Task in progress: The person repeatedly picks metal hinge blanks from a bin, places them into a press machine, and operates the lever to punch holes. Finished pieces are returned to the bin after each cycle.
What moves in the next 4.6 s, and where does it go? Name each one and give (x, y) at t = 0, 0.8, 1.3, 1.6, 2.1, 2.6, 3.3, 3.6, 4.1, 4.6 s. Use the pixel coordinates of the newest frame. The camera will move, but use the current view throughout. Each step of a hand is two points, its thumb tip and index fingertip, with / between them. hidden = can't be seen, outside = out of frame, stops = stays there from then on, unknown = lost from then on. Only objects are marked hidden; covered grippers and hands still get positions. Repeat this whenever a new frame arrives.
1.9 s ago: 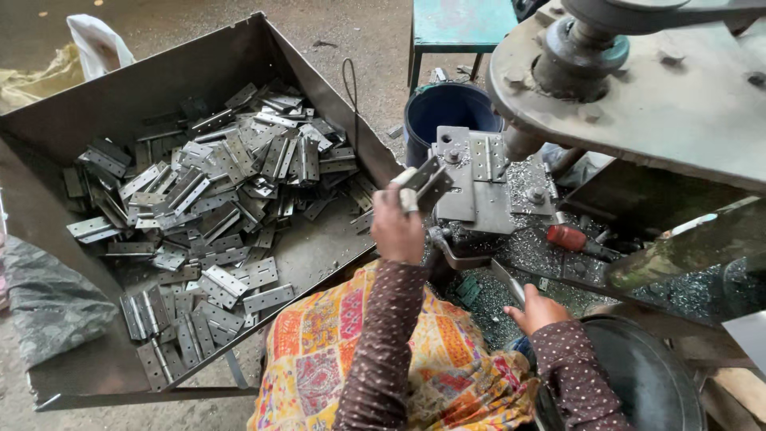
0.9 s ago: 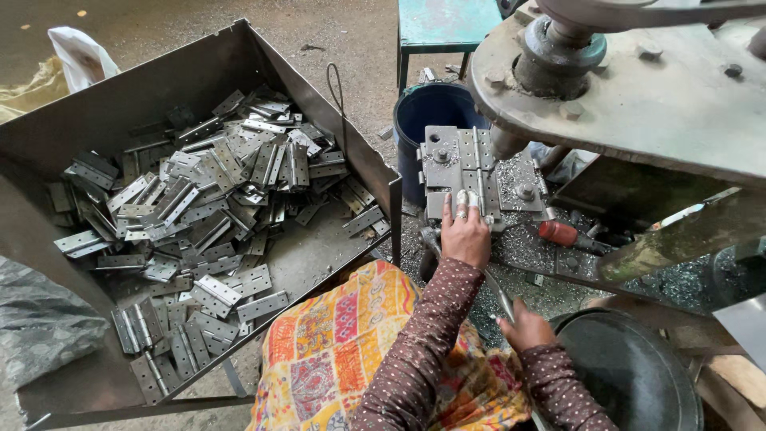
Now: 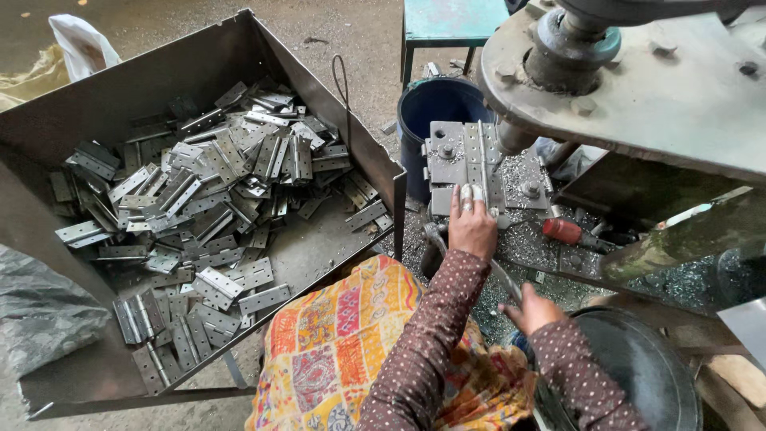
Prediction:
bent metal press lever: (500, 273) (495, 288) (496, 283) (496, 282) (501, 273) (493, 267) (501, 272) (499, 272) (496, 283) (493, 289)
steel hinge with holes: (481, 144) (479, 126) hidden hidden hidden hidden hidden hidden hidden hidden
steel hinge with holes: (485, 186) (482, 162) (482, 152) (481, 153) (497, 229) (468, 190) (485, 198) (485, 193) (484, 190) (484, 180)
left hand: (483, 207)/(477, 194) (486, 185)/(478, 186) (484, 181)/(476, 192) (482, 185)/(473, 195) (492, 244)/(491, 230) (480, 214)/(478, 193) (481, 223)/(474, 205) (481, 213)/(475, 191) (481, 212)/(476, 201) (482, 205)/(475, 194)
right hand: (501, 306)/(522, 298) (498, 317)/(517, 306) (500, 317)/(521, 311) (499, 313)/(519, 302) (511, 284)/(532, 265) (510, 286)/(528, 269) (512, 289)/(528, 271) (512, 292)/(528, 276) (497, 318)/(519, 309) (493, 322)/(511, 312)

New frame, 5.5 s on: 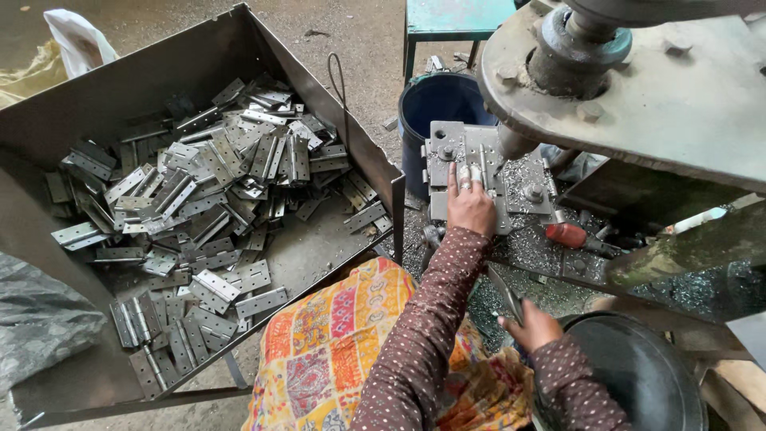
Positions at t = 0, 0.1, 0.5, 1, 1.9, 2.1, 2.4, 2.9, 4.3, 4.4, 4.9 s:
bent metal press lever: (499, 285) (495, 291) (503, 279) (529, 258) (540, 260) (530, 264) (506, 272) (502, 277) stops
steel hinge with holes: (482, 168) (484, 165) (485, 155) (484, 155) (484, 155) (484, 155) (484, 155) (484, 155) (480, 126) (478, 123) hidden
steel hinge with holes: hidden hidden hidden hidden (291, 220) (332, 244) (421, 223) (484, 205) (483, 167) (483, 162) (483, 154)
left hand: (486, 189)/(475, 184) (484, 195)/(475, 186) (490, 190)/(479, 195) (387, 219)/(378, 203) (298, 231)/(293, 225) (322, 258)/(301, 249) (398, 239)/(390, 225) (481, 238)/(477, 224) (484, 192)/(476, 195) (482, 190)/(475, 193) (486, 186)/(477, 195)
right hand: (500, 317)/(521, 309) (495, 324)/(514, 317) (504, 315)/(530, 309) (528, 294)/(554, 287) (542, 296)/(561, 276) (538, 302)/(561, 297) (510, 305)/(535, 301) (500, 308)/(524, 299) (503, 309)/(528, 305) (499, 317)/(518, 316) (502, 314)/(524, 307)

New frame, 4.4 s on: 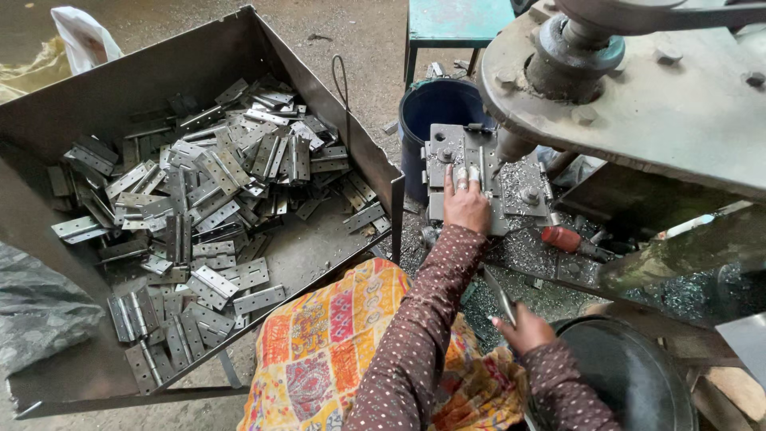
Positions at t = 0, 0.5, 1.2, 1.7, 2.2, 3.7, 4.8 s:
bent metal press lever: (494, 286) (497, 283) (501, 280) (496, 277) (498, 278) (503, 280) (528, 275)
steel hinge with holes: (481, 166) (481, 158) (489, 225) (460, 202) (484, 210) (482, 172) (483, 157)
left hand: (480, 194)/(473, 197) (484, 190)/(475, 199) (487, 255)/(486, 233) (487, 223)/(485, 208) (483, 228)/(480, 201) (483, 203)/(477, 200) (426, 219)/(424, 198)
right hand: (494, 320)/(513, 320) (498, 317)/(520, 311) (499, 300)/(518, 285) (497, 299)/(515, 282) (499, 304)/(519, 286) (502, 312)/(523, 306) (523, 307)/(546, 304)

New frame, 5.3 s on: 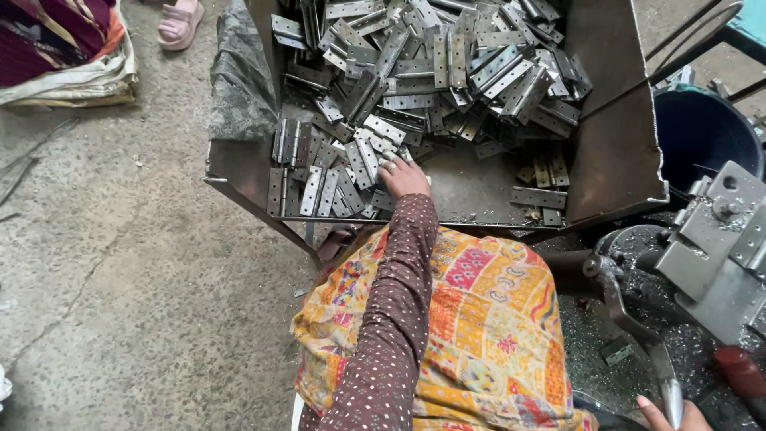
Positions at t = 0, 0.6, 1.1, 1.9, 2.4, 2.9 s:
bent metal press lever: (659, 358) (652, 351) (653, 354) (605, 340) (597, 342) (572, 342)
steel hinge with holes: (753, 239) (753, 239) (753, 239) (753, 239) (753, 239) outside
steel hinge with holes: (363, 163) (363, 153) (362, 156) (669, 230) (715, 288) (726, 279)
left hand: (414, 169)/(402, 160) (392, 169)/(368, 144) (375, 173)/(342, 151) (589, 232)/(595, 186) (642, 292)/(648, 268) (656, 284)/(651, 270)
right hand: (631, 392)/(661, 402) (626, 388)/(656, 398) (628, 392)/(652, 397) (584, 371)/(610, 384) (572, 363)/(602, 375) (555, 366)/(572, 373)

